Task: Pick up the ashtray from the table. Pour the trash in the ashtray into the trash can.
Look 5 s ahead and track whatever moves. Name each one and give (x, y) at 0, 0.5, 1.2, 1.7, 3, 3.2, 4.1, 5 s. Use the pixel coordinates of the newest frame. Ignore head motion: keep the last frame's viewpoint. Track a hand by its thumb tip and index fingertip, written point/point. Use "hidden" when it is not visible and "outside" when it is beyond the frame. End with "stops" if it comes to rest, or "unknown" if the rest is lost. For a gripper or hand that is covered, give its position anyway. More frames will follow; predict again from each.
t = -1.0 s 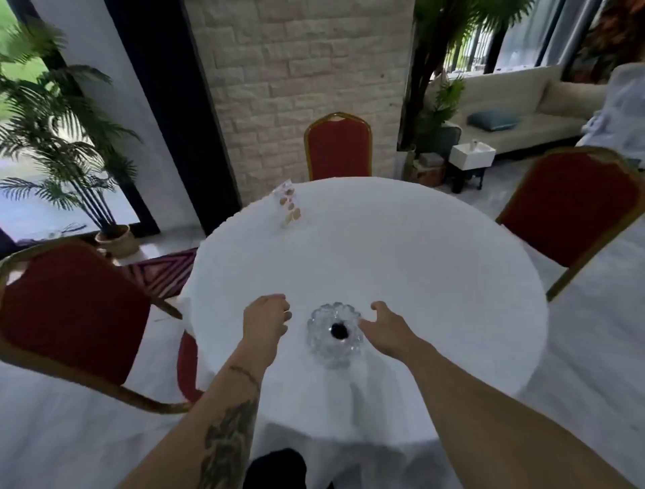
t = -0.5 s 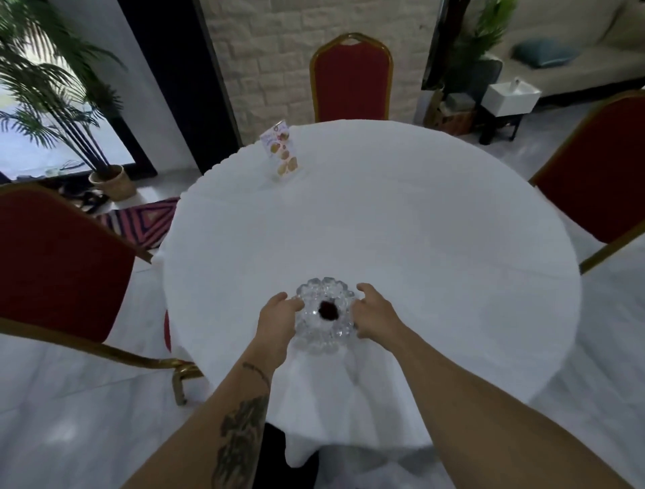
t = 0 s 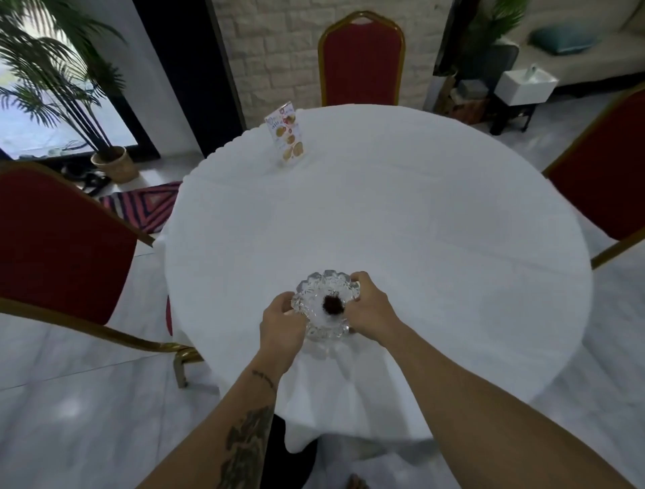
clear glass ashtray: (326, 302) (275, 333) (199, 457) (247, 443) (255, 414) (256, 417) (261, 430) (259, 423)
left hand: (306, 316)/(308, 298) (239, 355)/(237, 324) (157, 482)/(157, 447) (221, 460)/(222, 439) (238, 430)/(239, 421) (236, 440)/(240, 429) (245, 449)/(245, 437) (233, 444)/(242, 427)
right hand: (354, 310)/(346, 284) (300, 353)/(287, 308) (210, 488)/(205, 432) (258, 454)/(263, 418) (273, 427)/(260, 411) (275, 429)/(264, 411) (273, 440)/(266, 423) (277, 436)/(266, 425)

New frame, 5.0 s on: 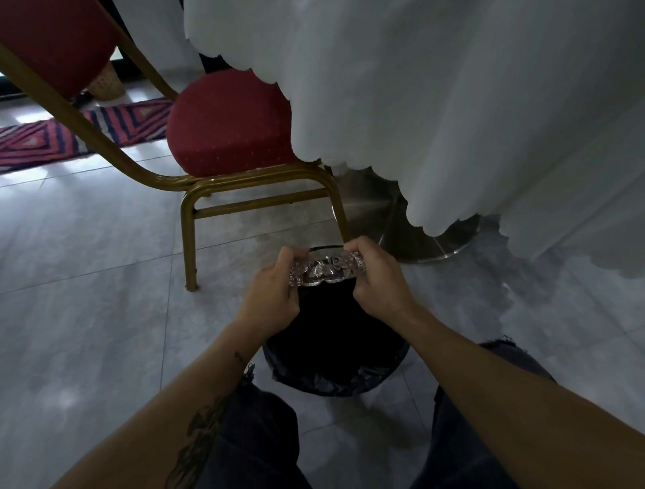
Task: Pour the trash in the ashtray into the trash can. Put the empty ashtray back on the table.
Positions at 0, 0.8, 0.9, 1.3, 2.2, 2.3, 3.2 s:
clear glass ashtray: (326, 267) (328, 277) (327, 279) (320, 275) outside hidden outside
left hand: (292, 286)/(305, 255) (303, 274)/(308, 250) (300, 273)/(306, 250) (293, 267)/(298, 248) unknown
right hand: (360, 278)/(344, 255) (356, 266)/(346, 247) (358, 268)/(344, 245) (349, 267)/(338, 242) outside unknown

